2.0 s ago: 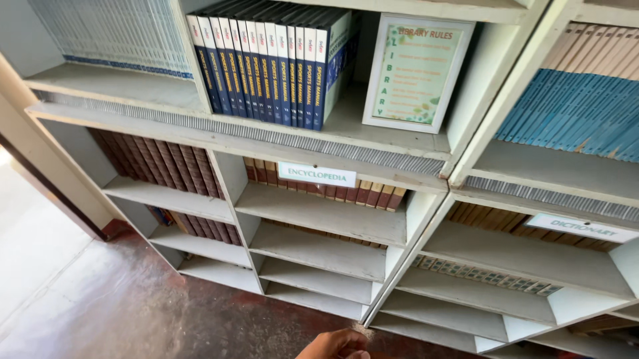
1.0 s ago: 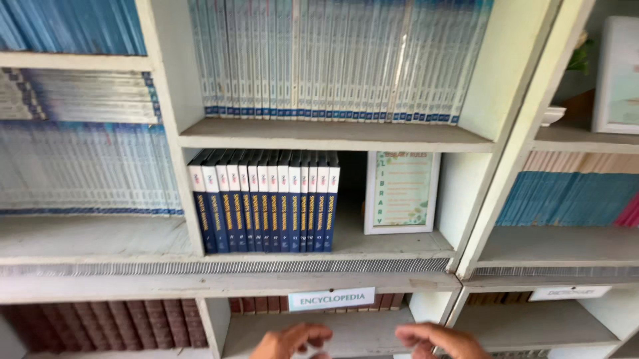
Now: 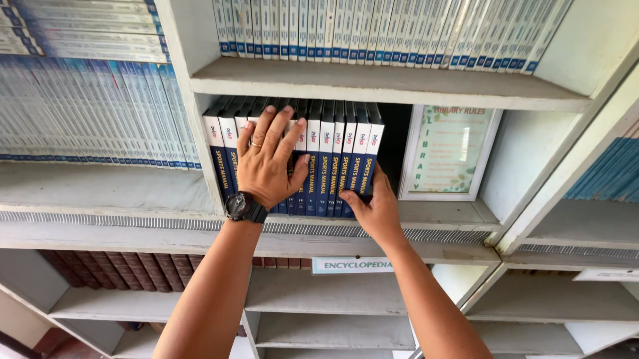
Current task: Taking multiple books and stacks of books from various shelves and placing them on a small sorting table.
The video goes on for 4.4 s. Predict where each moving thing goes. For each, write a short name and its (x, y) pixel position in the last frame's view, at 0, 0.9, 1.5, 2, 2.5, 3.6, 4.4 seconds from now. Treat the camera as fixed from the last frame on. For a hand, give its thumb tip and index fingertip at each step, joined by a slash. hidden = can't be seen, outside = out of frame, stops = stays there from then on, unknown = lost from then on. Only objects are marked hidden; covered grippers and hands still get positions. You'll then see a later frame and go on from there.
left hand: (310, 158)/(308, 119) (311, 152)/(304, 125) (303, 161)/(301, 133) (307, 167)/(302, 140) (293, 150)/(294, 131) outside outside
right hand: (338, 196)/(372, 164) (342, 201)/(393, 164) (329, 206)/(379, 173) (370, 191)/(409, 161) (360, 141)/(365, 116) outside outside

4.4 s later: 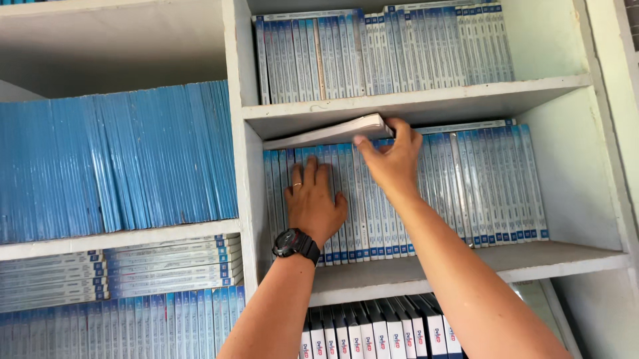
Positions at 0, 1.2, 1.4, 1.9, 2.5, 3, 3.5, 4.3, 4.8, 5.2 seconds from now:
blue Ventures in Communication textbook: (327, 133) (357, 178) (360, 187) (368, 234) (436, 277) (407, 280) (376, 248) (360, 259) stops
blue Ventures in Communication textbook: (457, 127) (457, 127) (457, 127) (457, 127) (457, 127) (457, 127) (457, 127) (457, 127) (447, 129) (442, 140)
left hand: (343, 197)/(330, 165) (320, 170)/(340, 170) (331, 199)/(335, 196) (354, 271)/(347, 243) outside/(365, 279) (373, 263)/(371, 277) (346, 244)/(357, 244) (328, 241)/(344, 246) stops
right hand: (356, 142)/(389, 122) (406, 222)/(411, 201) (415, 227)/(422, 205) (464, 222)/(460, 209) (473, 225)/(452, 192) (429, 194)/(420, 182) (445, 171)/(443, 167) (421, 165)/(388, 141) (425, 149)/(417, 129) (436, 159)/(425, 132)

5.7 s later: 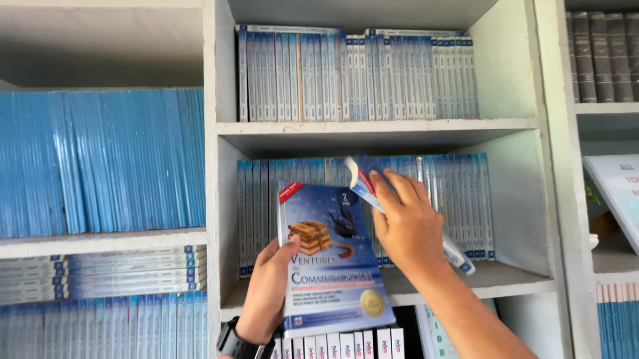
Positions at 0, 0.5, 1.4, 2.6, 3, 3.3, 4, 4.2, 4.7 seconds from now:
blue Ventures in Communication textbook: (329, 259) (314, 294) (382, 249) hidden hidden hidden hidden hidden hidden
blue Ventures in Communication textbook: (404, 211) (336, 246) outside hidden hidden hidden outside outside outside
left hand: (296, 243)/(311, 245) (282, 243)/(304, 234) outside/(372, 319) unknown
right hand: (381, 206)/(373, 181) (299, 234)/(292, 205) outside/(468, 321) unknown

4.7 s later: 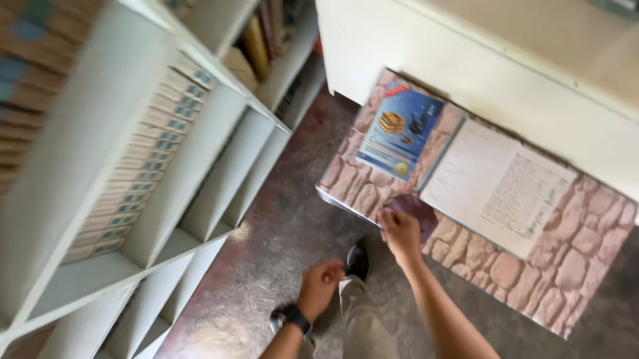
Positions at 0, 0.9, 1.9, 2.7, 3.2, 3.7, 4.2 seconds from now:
left hand: (346, 274)/(347, 265) outside unknown

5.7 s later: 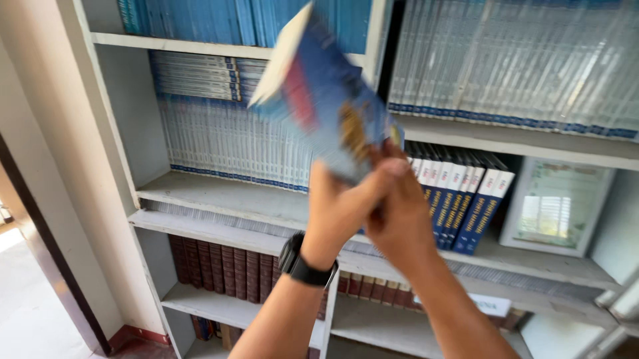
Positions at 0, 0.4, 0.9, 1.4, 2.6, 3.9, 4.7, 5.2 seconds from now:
blue Ventures in Communication textbook: (324, 105) (356, 261) outside (490, 323) (438, 305) (415, 319) (452, 310) (452, 309)
left hand: (400, 168)/(391, 158) (341, 298)/(347, 268) outside/(475, 354) (453, 331)/(467, 303) (380, 273)/(416, 275) (373, 313)/(393, 285) (415, 275)/(427, 292) (409, 275)/(411, 278)
right hand: (372, 200)/(378, 157) (468, 320)/(490, 278) outside outside/(520, 346) (495, 329)/(479, 297) (491, 352)/(473, 314) (500, 318)/(483, 304) (504, 317)/(487, 306)

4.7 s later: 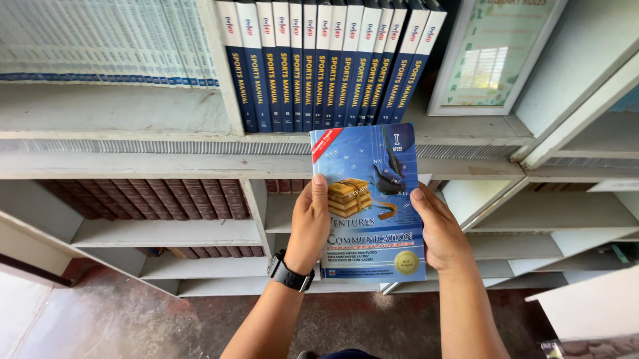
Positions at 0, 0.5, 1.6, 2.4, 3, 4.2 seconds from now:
blue Ventures in Communication textbook: (367, 202) (368, 200) (382, 200) (392, 191) (402, 169) (465, 44)
left hand: (324, 174)/(345, 185) (317, 175)/(327, 173) (328, 173)/(349, 178) (337, 160)/(343, 188) (335, 152)/(342, 174) outside
right hand: (417, 198)/(404, 184) (422, 194)/(408, 185) (438, 211)/(432, 185) (429, 215)/(423, 189) (415, 215)/(422, 186) (448, 110)/(482, 69)

